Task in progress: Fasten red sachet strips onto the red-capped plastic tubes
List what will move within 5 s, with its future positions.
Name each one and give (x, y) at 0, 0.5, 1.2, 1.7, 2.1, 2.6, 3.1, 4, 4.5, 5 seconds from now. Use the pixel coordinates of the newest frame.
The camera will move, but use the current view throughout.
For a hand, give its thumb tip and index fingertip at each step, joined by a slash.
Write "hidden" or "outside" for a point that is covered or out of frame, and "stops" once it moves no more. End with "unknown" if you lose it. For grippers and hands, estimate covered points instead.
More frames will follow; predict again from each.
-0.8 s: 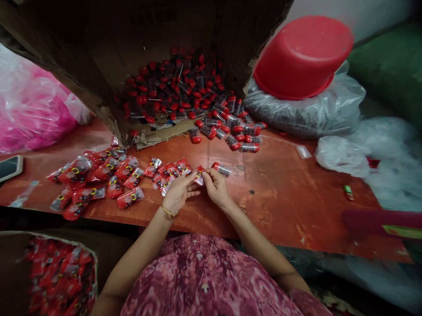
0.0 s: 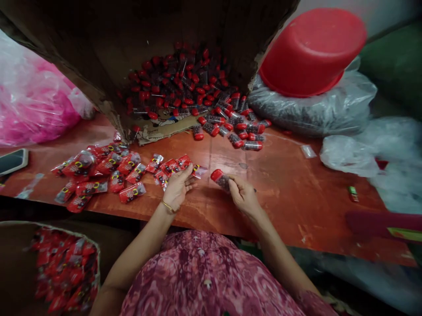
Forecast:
red-capped plastic tube: (221, 180) (211, 186) (200, 180) (191, 171) (182, 170) (124, 158) hidden hidden hidden hidden
red printed sachet: (196, 170) (196, 175) (192, 171) (188, 166) (180, 165) (121, 160) hidden hidden hidden hidden
red-capped plastic tube: hidden hidden hidden hidden hidden (207, 130) (220, 172) (223, 168) (223, 168) (221, 172)
red printed sachet: hidden hidden hidden hidden hidden hidden hidden (193, 157) (193, 172) (195, 171)
left hand: (195, 164)/(193, 170) (199, 170)/(198, 176) (200, 169)/(198, 174) (197, 168)/(197, 177) (186, 168)/(187, 174) (126, 154)/(143, 150) (187, 166)/(188, 165) (191, 162)/(189, 156) (196, 172)/(191, 176) (192, 165)/(192, 168)
right hand: (228, 180)/(219, 178) (219, 183)/(212, 189) (205, 177)/(200, 179) (199, 172)/(201, 174) (183, 175)/(192, 175) (202, 140)/(195, 136) (228, 175)/(220, 163) (199, 160)/(198, 168) (198, 172)/(196, 181) (223, 172)/(224, 165)

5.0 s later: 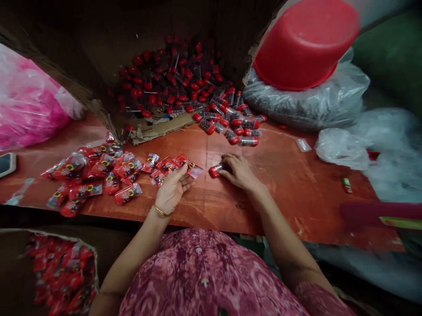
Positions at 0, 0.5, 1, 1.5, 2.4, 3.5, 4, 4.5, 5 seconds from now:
red-capped plastic tube: (218, 169) (212, 187) (204, 181) (193, 175) (119, 157) hidden hidden hidden hidden
red printed sachet: (191, 169) (194, 172) (190, 167) (185, 164) (116, 159) hidden hidden hidden hidden
red-capped plastic tube: hidden hidden hidden hidden (235, 134) (228, 162) (228, 162) (228, 162) (229, 166)
red printed sachet: hidden hidden hidden hidden hidden (193, 155) (202, 158) (196, 165) (195, 163)
left hand: (188, 164)/(188, 167) (193, 166)/(191, 171) (197, 171)/(193, 170) (192, 169)/(191, 170) (122, 152)/(135, 151) (193, 164)/(190, 161) (190, 165)/(183, 166) (202, 165)/(194, 174) (195, 162)/(192, 167)
right hand: (220, 169)/(221, 162) (213, 190)/(209, 186) (200, 184)/(201, 182) (198, 174)/(198, 175) (226, 137)/(226, 133) (198, 158)/(198, 167) (211, 156)/(212, 168) (207, 163)/(205, 177) (228, 171)/(229, 163)

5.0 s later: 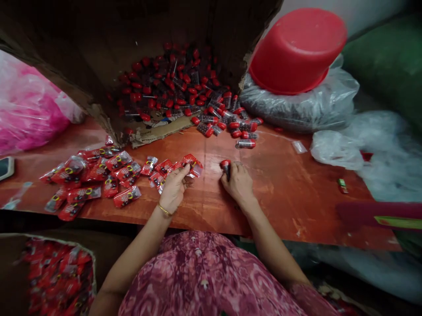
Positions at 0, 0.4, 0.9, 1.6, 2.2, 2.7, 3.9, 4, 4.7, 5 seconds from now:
red-capped plastic tube: (226, 169) (219, 188) (212, 191) (210, 188) (206, 179) (199, 182) (183, 174) (183, 174) (185, 176) (189, 172)
red printed sachet: (193, 165) (197, 168) (198, 171) (198, 171) (197, 165) (185, 168) (175, 163) (172, 160) (175, 163) (180, 161)
left hand: (193, 164)/(190, 169) (196, 168)/(194, 177) (195, 172)/(193, 181) (201, 175)/(200, 175) (203, 175)/(201, 178) (200, 171)/(200, 174) (192, 169)/(196, 169) unknown
right hand: (226, 173)/(227, 166) (216, 194)/(217, 198) (209, 196)/(210, 199) (208, 192)/(211, 197) (205, 182)/(207, 184) (195, 183)/(199, 184) (186, 177)/(186, 182) (184, 178)/(185, 182) (190, 183)/(188, 180) (192, 179)/(188, 176)

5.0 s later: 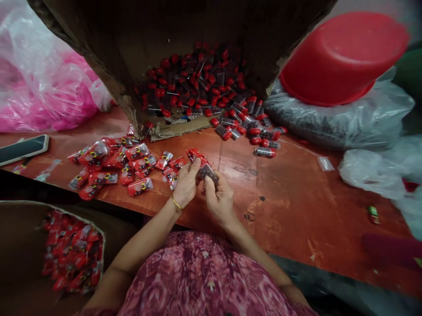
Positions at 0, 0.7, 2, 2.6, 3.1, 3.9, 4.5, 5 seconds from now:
red-capped plastic tube: (207, 172) (228, 174) (230, 184) (222, 183) (229, 186) (229, 198) (146, 152) (152, 148)
red printed sachet: (198, 160) (217, 158) (226, 168) (222, 169) (230, 180) (229, 197) (147, 149) (152, 145)
left hand: (201, 159)/(204, 164) (233, 168)/(232, 170) (233, 172)/(228, 176) (227, 172)/(220, 181) (233, 188)/(227, 188) (229, 203)/(230, 195) (151, 154)/(142, 150) (195, 164)/(191, 160)
right hand: (207, 179)/(203, 176) (225, 180)/(223, 172) (238, 181)/(231, 181) (231, 179)/(229, 185) (236, 189)/(233, 193) (233, 202)/(227, 197) (229, 180)/(224, 181) (224, 137)/(220, 132)

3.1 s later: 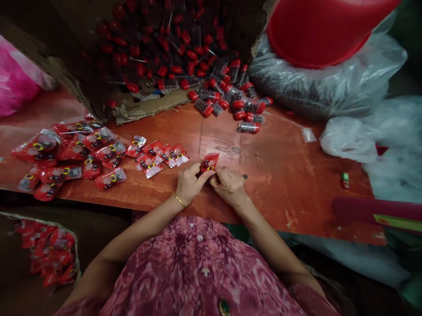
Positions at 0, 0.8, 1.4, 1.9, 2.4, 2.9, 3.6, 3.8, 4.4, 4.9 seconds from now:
red-capped plastic tube: (209, 169) (210, 181) (110, 140) (116, 135) stops
red printed sachet: (210, 162) (210, 179) (111, 135) (116, 131) stops
red-capped plastic tube: hidden hidden (202, 105) (202, 110) (211, 151) (215, 148) (215, 150) (216, 154) (219, 168) (208, 174)
red printed sachet: hidden hidden hidden hidden (178, 152) (188, 148) (185, 150) (189, 151) (191, 153) (194, 159)
left hand: (212, 170)/(207, 171) (210, 185)/(211, 177) (116, 142)/(106, 138) (170, 148)/(166, 144) (180, 157)/(181, 151) (182, 148)/(186, 155) (187, 146)/(183, 152) (190, 147)/(186, 154) (191, 149)/(189, 155) (196, 154)/(196, 157)
right hand: (216, 171)/(213, 175) (213, 184)/(208, 180) (209, 162)/(204, 164) (203, 114)/(199, 108) (204, 156)/(204, 149) (196, 145)/(195, 157) (213, 159)/(213, 153) (212, 164)/(223, 151) (224, 170)/(216, 167) (216, 174)/(206, 176)

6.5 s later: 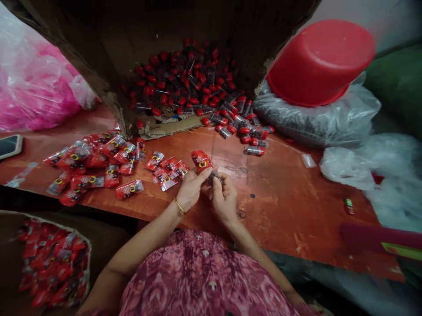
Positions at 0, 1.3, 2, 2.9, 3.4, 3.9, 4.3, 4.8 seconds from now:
red-capped plastic tube: (208, 175) (218, 175) (214, 177) (146, 152) hidden hidden hidden hidden
red printed sachet: (202, 161) (218, 174) (214, 175) (146, 151) hidden hidden hidden hidden
red-capped plastic tube: hidden hidden hidden (222, 131) (223, 163) stops
bunch of red-capped tubes: hidden hidden hidden (247, 130) (246, 154) stops
red printed sachet: hidden hidden hidden hidden (184, 171) (189, 168) (200, 163) (202, 171)
left hand: (215, 168)/(215, 169) (210, 180)/(215, 171) (210, 182)/(213, 171) (152, 155)/(155, 150) (179, 167)/(178, 161) (187, 167)/(188, 165) (197, 168)/(193, 162) (205, 169)/(203, 171)
right hand: (214, 176)/(213, 178) (211, 179)/(211, 180) (210, 179)/(208, 178) (228, 127)/(234, 121) (230, 159)/(231, 149) (206, 173)/(204, 171) (207, 167)/(204, 174) (209, 171)/(208, 181)

